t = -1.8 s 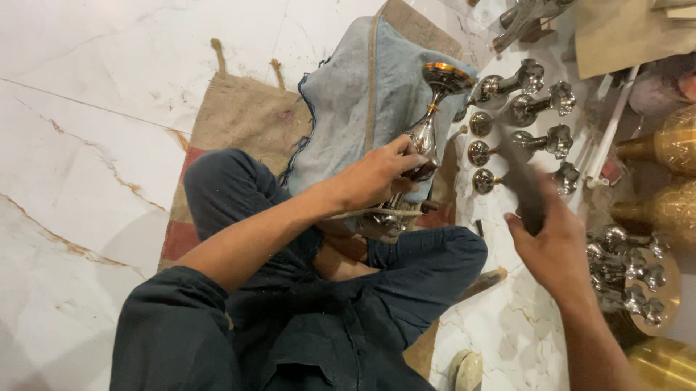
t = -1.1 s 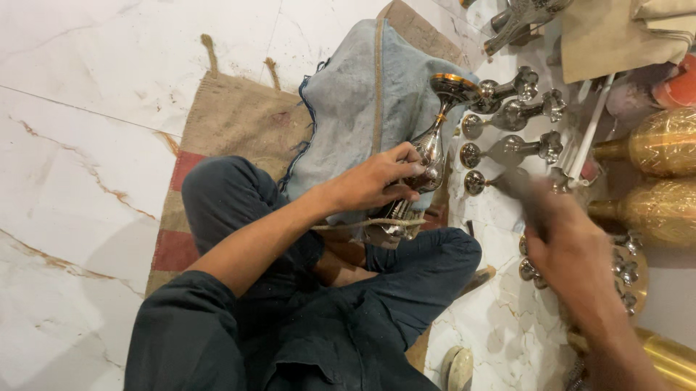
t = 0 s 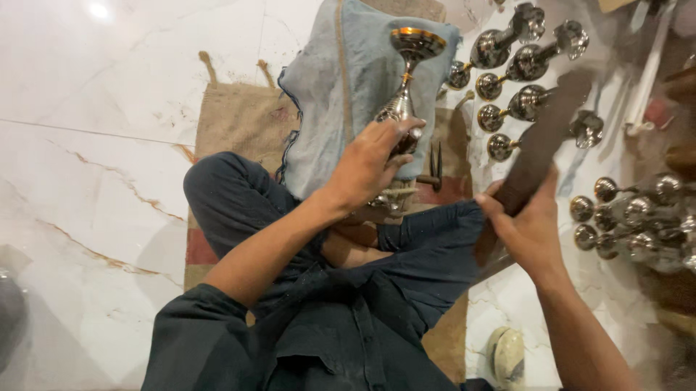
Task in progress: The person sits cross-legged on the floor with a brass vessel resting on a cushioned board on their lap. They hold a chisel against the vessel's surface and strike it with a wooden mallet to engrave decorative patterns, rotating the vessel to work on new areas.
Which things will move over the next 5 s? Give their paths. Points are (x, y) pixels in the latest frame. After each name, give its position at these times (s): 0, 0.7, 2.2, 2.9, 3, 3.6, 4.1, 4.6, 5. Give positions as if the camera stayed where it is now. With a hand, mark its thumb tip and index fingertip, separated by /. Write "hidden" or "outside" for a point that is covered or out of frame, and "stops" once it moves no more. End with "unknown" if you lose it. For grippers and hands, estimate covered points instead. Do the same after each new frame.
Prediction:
small metal chisel: (407, 139) (374, 131) (374, 140) (397, 138) (398, 135) (391, 133) (397, 134) (400, 134) (394, 130)
long dark wooden mallet stick: (533, 165) (463, 133) (492, 145) (513, 138) (511, 131) (504, 120) (519, 129) (505, 118) (494, 93)
left hand: (410, 160)/(422, 120) (380, 152)/(380, 122) (392, 153)/(380, 131) (409, 161)/(410, 130) (410, 156)/(404, 125) (407, 150)/(397, 125) (409, 153)/(401, 126) (414, 154)/(407, 136) (410, 149)/(404, 134)
right hand: (472, 192)/(526, 145) (464, 165)/(482, 111) (510, 152)/(479, 99) (525, 169)/(513, 96) (518, 159)/(526, 83) (536, 137)/(499, 79) (555, 152)/(521, 93) (526, 137)/(493, 77) (531, 129)/(483, 71)

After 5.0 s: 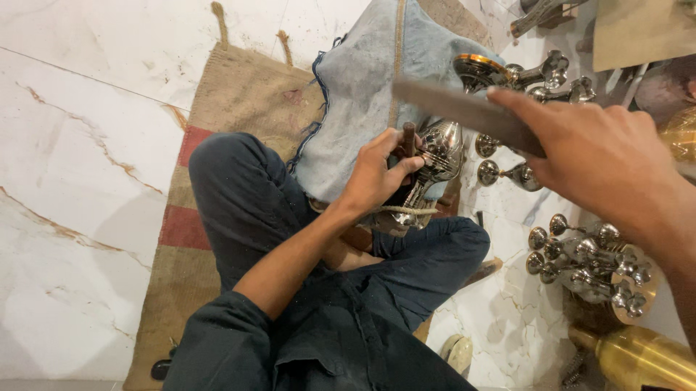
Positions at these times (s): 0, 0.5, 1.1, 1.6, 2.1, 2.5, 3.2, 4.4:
engraved dark metal vase with gold-rimmed base: (443, 146) (443, 146) (443, 146) (420, 131) (448, 130) stops
small metal chisel: (409, 140) (401, 145) (337, 220) (346, 198) (343, 192) (415, 149) (420, 147) (436, 156)
long dark wooden mallet stick: (517, 128) (515, 128) (514, 181) (473, 231) (464, 245) (438, 199) (476, 189) (516, 201)
left hand: (422, 162)/(417, 145) (415, 163)/(409, 152) (354, 220)/(357, 229) (390, 195)/(393, 201) (352, 193)/(350, 176) (404, 169)/(427, 137) (409, 165)/(424, 138) (430, 178)/(440, 149)
right hand: (543, 170)/(511, 105) (511, 150)/(499, 83) (486, 208)/(522, 161) (435, 237)/(455, 231) (427, 244)/(457, 231) (410, 233)/(447, 199) (468, 208)/(489, 170) (518, 230)/(523, 175)

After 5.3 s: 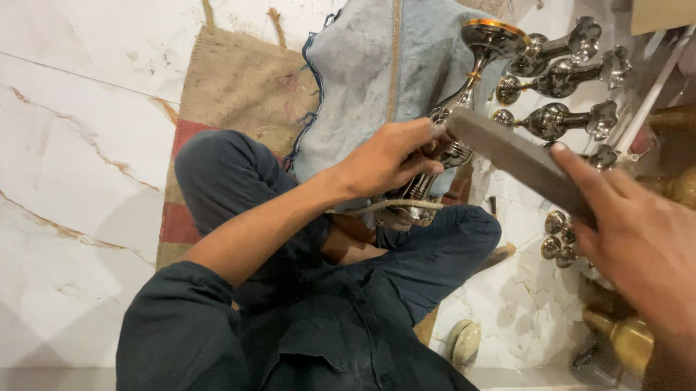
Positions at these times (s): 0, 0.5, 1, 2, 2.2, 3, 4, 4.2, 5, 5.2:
small metal chisel: (437, 143) (399, 120) (420, 128) (434, 131) (432, 132) (406, 124) (421, 126) (414, 122) (409, 130) (408, 127)
long dark wooden mallet stick: (549, 182) (595, 149) (585, 138) (531, 167) (595, 158) (526, 145) (558, 131) (529, 134) (533, 139) (531, 142)
left hand: (442, 170)/(442, 139) (431, 146)/(425, 124) (428, 158)/(431, 116) (432, 154)/(443, 118) (430, 151)/(442, 119) (415, 145)/(407, 121) (431, 152)/(430, 120) (428, 146)/(421, 121) (428, 149)/(418, 131) (425, 146)/(415, 126)
right hand: (569, 225)/(566, 153) (567, 191)/(631, 123) (552, 174)/(604, 101) (541, 204)/(547, 144) (540, 180)/(612, 134) (536, 180)/(535, 112) (556, 164)/(566, 97) (576, 171)/(529, 104) (575, 179)/(536, 105) (578, 176)/(542, 104)

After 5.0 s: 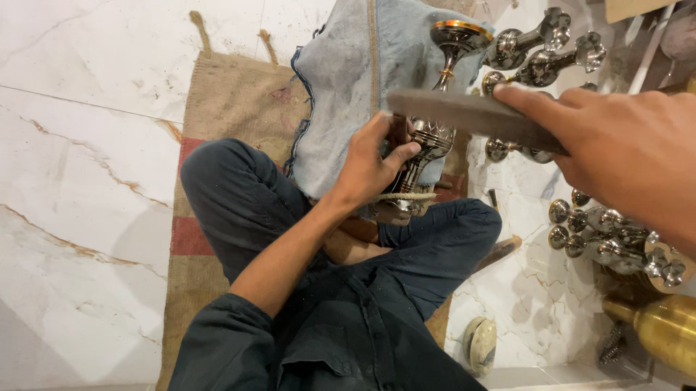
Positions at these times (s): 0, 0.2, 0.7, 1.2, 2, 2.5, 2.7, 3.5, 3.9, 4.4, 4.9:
engraved dark metal vase with gold-rimmed base: (433, 130) (433, 130) (433, 130) (433, 130) (418, 125) (409, 99) (441, 99) stops
small metal chisel: (399, 129) (397, 127) (407, 126) (396, 123) (356, 197) (365, 211) (369, 218) (416, 116) (413, 115) (403, 113) (417, 122)
long dark wooden mallet stick: (517, 125) (516, 128) (543, 104) (505, 84) (507, 195) (464, 215) (477, 221) (464, 166) (491, 140) (467, 135) (527, 147)
left hand: (418, 146)/(407, 130) (416, 143)/(404, 125) (420, 149)/(417, 121) (417, 142)/(406, 125) (376, 189)/(379, 206) (396, 179)/(392, 185) (395, 217)/(381, 208) (398, 138)/(417, 106) (399, 135)/(413, 107) (393, 133)/(402, 105) (408, 146)/(429, 112)
right hand: (562, 159)/(515, 92) (565, 155)/(521, 91) (533, 131)/(524, 65) (538, 123)/(507, 48) (468, 212)/(493, 200) (434, 228)/(454, 219) (440, 227)/(476, 214) (451, 190)/(484, 150) (463, 175)/(489, 128) (472, 172)/(481, 118) (493, 158)/(534, 120)

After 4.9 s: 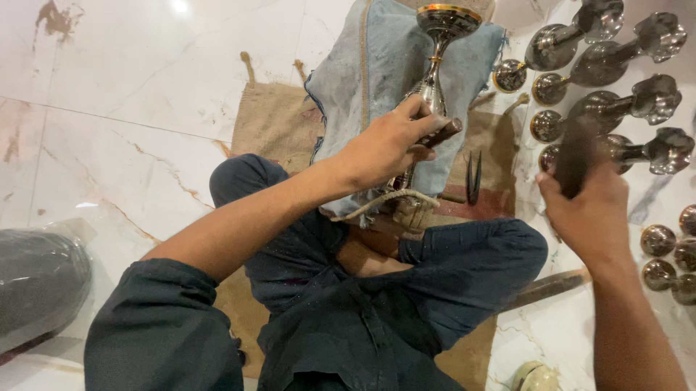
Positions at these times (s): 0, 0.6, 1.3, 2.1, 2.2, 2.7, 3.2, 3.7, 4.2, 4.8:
small metal chisel: (440, 134) (430, 131) (443, 132) (444, 125) (444, 126) (420, 122) (397, 120) (406, 117) (429, 121) (410, 120)
long dark wooden mallet stick: (576, 157) (545, 143) (559, 139) (566, 142) (539, 167) (610, 137) (520, 132) (540, 146) (565, 114) (561, 99)
left hand: (431, 159)/(452, 122) (434, 161)/(437, 121) (448, 165)/(451, 124) (451, 150)/(457, 105) (449, 151)/(457, 108) (419, 143)/(429, 109) (412, 138)/(402, 113) (418, 138)/(416, 95) (439, 145)/(435, 107) (434, 138)/(422, 101)
right hand: (534, 171)/(585, 126) (575, 184)/(566, 117) (587, 160)/(597, 78) (564, 201)/(571, 122) (549, 207)/(546, 136) (530, 167)/(593, 103) (550, 158)/(521, 93) (558, 177)/(540, 96) (580, 163)/(558, 77) (619, 154)/(567, 73)

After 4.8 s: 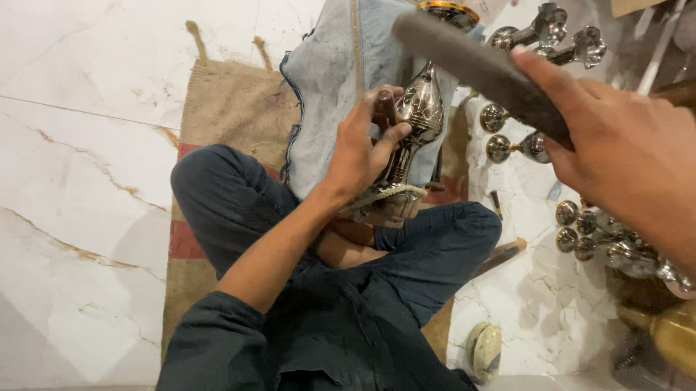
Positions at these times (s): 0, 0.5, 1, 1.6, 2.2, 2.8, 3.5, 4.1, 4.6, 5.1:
small metal chisel: (385, 110) (409, 114) (397, 111) (350, 52) (426, 45) (357, 223) (316, 156) (415, 121) (409, 119) (407, 118)
long dark wooden mallet stick: (522, 96) (589, 81) (516, 74) (511, 128) (452, 128) (412, 201) (408, 158) (503, 212) (480, 147) (496, 123)
beige rope loop: (386, 192) (386, 192) (386, 192) (386, 192) (386, 192) (384, 215) (361, 166) (379, 180) stops
left hand: (408, 128)/(397, 91) (423, 139)/(421, 100) (415, 131)/(404, 113) (375, 44)/(351, 20) (447, 78)/(445, 30) (355, 241)/(363, 211) (330, 157)/(327, 144) (409, 144)/(426, 102) (391, 142)/(415, 103) (388, 137)/(402, 114)
right hand: (566, 145)/(529, 73) (551, 120)/(596, 19) (581, 128)/(524, 69) (458, 159)/(492, 122) (416, 168)/(436, 138) (394, 212)/(408, 196) (381, 182)/(395, 164) (437, 208)/(479, 175) (455, 184)/(502, 140) (456, 176)/(486, 126)

